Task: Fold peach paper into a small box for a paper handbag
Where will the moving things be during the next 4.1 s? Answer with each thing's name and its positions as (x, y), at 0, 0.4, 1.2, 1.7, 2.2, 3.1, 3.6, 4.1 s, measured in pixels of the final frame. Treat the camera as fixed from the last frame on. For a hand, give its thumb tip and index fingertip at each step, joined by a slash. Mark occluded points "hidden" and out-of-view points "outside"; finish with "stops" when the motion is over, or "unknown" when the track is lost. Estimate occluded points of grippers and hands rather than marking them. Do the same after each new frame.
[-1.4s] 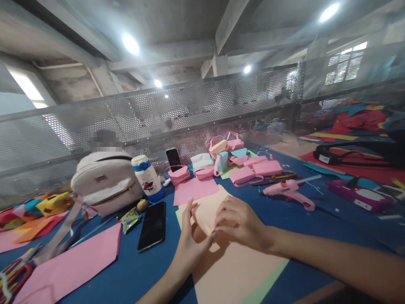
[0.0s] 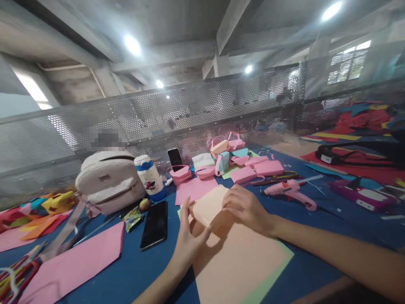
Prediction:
folded peach paper box: (210, 208) (210, 207) (209, 206) (206, 205) (211, 204) (206, 201) stops
left hand: (209, 223)/(191, 197) (209, 223)/(191, 196) (204, 219)/(187, 196) (201, 214)/(184, 196) (207, 220)/(189, 195) (200, 213)/(183, 194) (198, 211)/(181, 195) (203, 215)/(185, 194)
right hand: (224, 206)/(224, 210) (222, 208)/(223, 209) (227, 192)/(230, 199) (224, 198)/(228, 203) (221, 204)/(223, 210) (226, 193)/(235, 205) (227, 193)/(233, 203) (222, 200)/(221, 204)

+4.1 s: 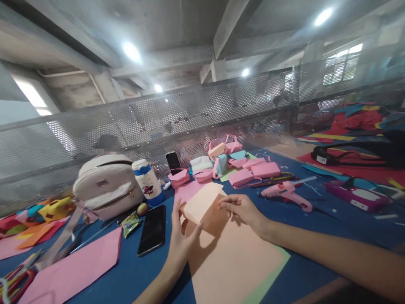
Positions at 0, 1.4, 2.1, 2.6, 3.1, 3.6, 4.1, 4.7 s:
folded peach paper box: (204, 204) (203, 204) (211, 210) (213, 212) (211, 208) (207, 208) (208, 206) (214, 218)
left hand: (200, 219)/(183, 198) (201, 221)/(182, 198) (207, 229)/(195, 202) (208, 229)/(193, 202) (209, 232)/(190, 200) (195, 215)/(190, 201) (204, 222)/(202, 211) (200, 220)/(203, 211)
right hand: (219, 204)/(218, 207) (220, 208)/(217, 210) (216, 226)/(213, 233) (216, 224)/(210, 236) (215, 219)/(214, 233) (217, 223)/(223, 227) (223, 208)/(219, 206) (220, 213)/(214, 212)

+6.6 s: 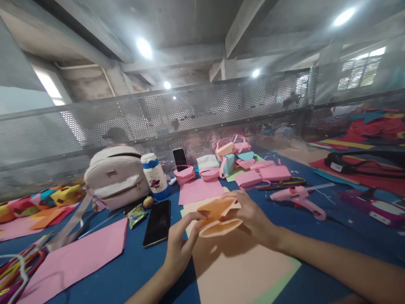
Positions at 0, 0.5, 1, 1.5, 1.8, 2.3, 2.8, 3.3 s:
left hand: (199, 222)/(205, 221) (208, 230)/(220, 223) (200, 230)/(220, 228) (212, 237)/(221, 233) (228, 254)/(222, 243) (228, 255)/(216, 243) (229, 256)/(216, 249) (228, 256)/(214, 259)
right hand: (227, 218)/(219, 220) (232, 214)/(227, 220) (234, 215)/(220, 215) (237, 229)/(232, 227) (232, 233)/(226, 226) (231, 233)/(224, 228) stops

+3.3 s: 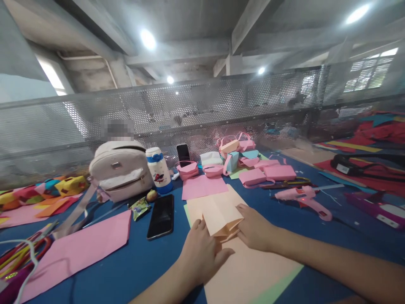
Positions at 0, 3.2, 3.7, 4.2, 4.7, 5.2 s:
folded peach paper box: (221, 216) (223, 213) (222, 213) (221, 215) (218, 202) (216, 199)
left hand: (233, 250)/(218, 254) (225, 242)/(217, 233) (225, 240)/(220, 233) (212, 249)/(210, 247) (198, 226)/(212, 222) (206, 202)/(207, 204)
right hand: (234, 229)/(227, 225) (229, 224)/(221, 221) (219, 209)/(209, 204) (242, 226)/(234, 223) (232, 206)/(230, 209) (227, 200)/(225, 196)

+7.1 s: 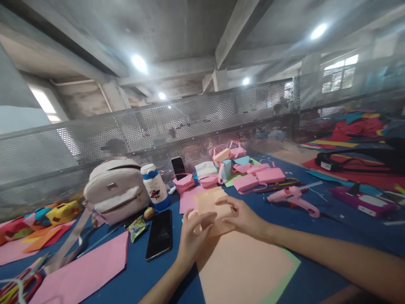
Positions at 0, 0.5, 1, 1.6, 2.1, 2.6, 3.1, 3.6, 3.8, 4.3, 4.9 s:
left hand: (210, 222)/(215, 215) (212, 221)/(215, 219) (210, 225)/(212, 220) (210, 227)/(214, 221) (210, 222)/(214, 223) (208, 221)/(210, 220) (208, 225)/(211, 220) (207, 225)/(210, 219) (207, 225)/(209, 221) (207, 227)/(211, 221) (208, 224)/(213, 221)
right hand: (223, 221)/(215, 204) (221, 218)/(218, 211) (220, 220)/(218, 215) (222, 220)/(215, 216) (216, 220)/(214, 215) (219, 219)/(217, 213) (219, 220)/(218, 214) (221, 222)/(218, 218) (221, 222)/(219, 217) (222, 223)/(219, 218) (224, 219)/(217, 215)

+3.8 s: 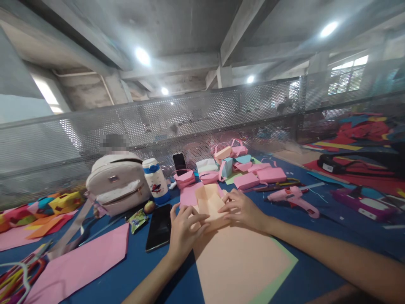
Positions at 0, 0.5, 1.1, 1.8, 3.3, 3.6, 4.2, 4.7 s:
left hand: (206, 221)/(208, 216) (207, 222)/(210, 216) (208, 219)/(212, 217) (208, 221)/(212, 220) (214, 220)/(213, 225) (214, 220)/(215, 224) (212, 223)/(215, 230) (208, 225)/(214, 223)
right hand: (221, 218)/(219, 213) (221, 219)/(218, 214) (223, 215)/(217, 211) (222, 215)/(219, 214) (217, 225)/(220, 223) (219, 220)/(219, 222) (221, 224)/(220, 227) (222, 224)/(218, 225)

